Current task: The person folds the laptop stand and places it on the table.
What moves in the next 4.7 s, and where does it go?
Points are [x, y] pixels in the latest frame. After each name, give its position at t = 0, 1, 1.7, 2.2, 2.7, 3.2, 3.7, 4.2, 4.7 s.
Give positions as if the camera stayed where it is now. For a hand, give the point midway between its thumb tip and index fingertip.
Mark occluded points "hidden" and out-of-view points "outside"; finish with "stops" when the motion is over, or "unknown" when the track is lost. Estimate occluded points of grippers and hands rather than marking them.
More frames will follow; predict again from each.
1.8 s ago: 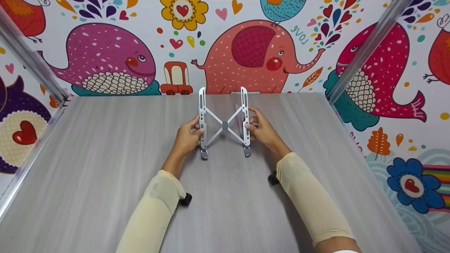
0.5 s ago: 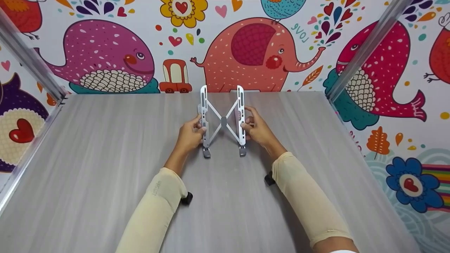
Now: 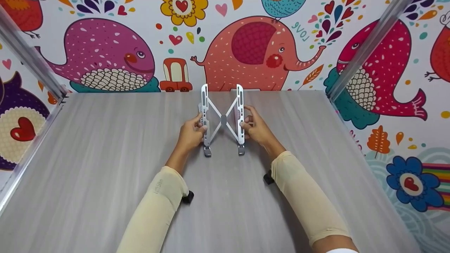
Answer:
left hand: [204, 122] [207, 122] [211, 122] [214, 122] stops
right hand: [240, 118] [238, 118] [237, 118] [234, 118] [233, 118] [230, 118] [226, 118] stops

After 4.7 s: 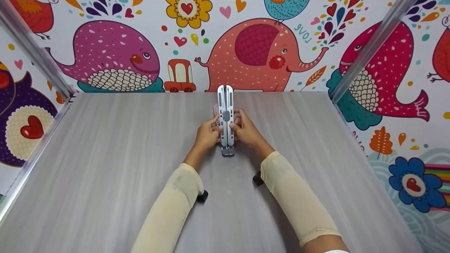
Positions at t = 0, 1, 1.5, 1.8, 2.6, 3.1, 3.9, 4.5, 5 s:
left hand: [220, 123] [224, 138] [224, 144] [223, 140] [227, 143] [224, 140] [226, 144] [219, 150] [212, 150]
right hand: [229, 121] [234, 108] [230, 92] [222, 89] [220, 90] [218, 90] [223, 90] [227, 93] [230, 96]

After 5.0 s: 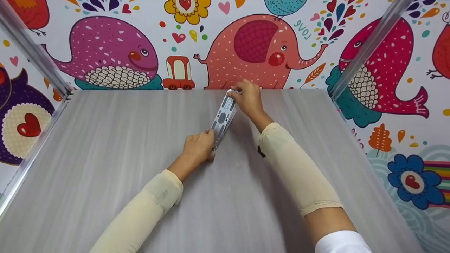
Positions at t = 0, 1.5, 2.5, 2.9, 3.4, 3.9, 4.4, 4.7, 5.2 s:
left hand: [211, 147] [201, 142] [200, 141] [201, 141] [199, 140] [198, 133] [199, 127] [200, 124] [201, 123]
right hand: [229, 94] [236, 102] [235, 124] [236, 125] [238, 127] [239, 131] [240, 138] [241, 142] [242, 146]

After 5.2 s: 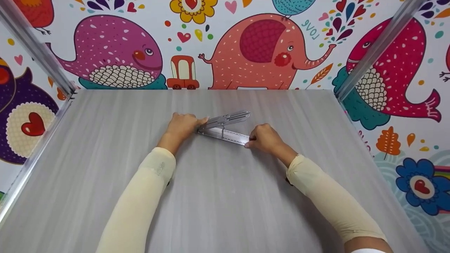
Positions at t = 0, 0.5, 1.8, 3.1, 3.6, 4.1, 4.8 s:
silver folding laptop stand: [224, 126] [224, 126] [227, 126] [227, 128] [228, 131] stops
left hand: [206, 124] [206, 123] [216, 125] [217, 125] [221, 124] stops
right hand: [246, 147] [247, 148] [248, 146] [249, 154] [244, 165] [237, 169] [230, 171]

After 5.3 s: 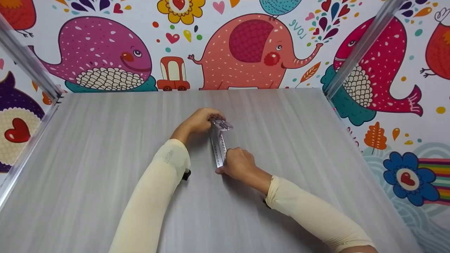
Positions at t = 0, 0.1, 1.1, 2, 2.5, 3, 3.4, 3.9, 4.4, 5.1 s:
left hand: [217, 125] [216, 125] [219, 126] [218, 125] [218, 126] [207, 120] [206, 126] [208, 127] stops
right hand: [221, 172] [221, 173] [219, 174] [220, 172] [220, 172] [226, 148] [229, 129] [226, 124] [222, 125] [220, 132]

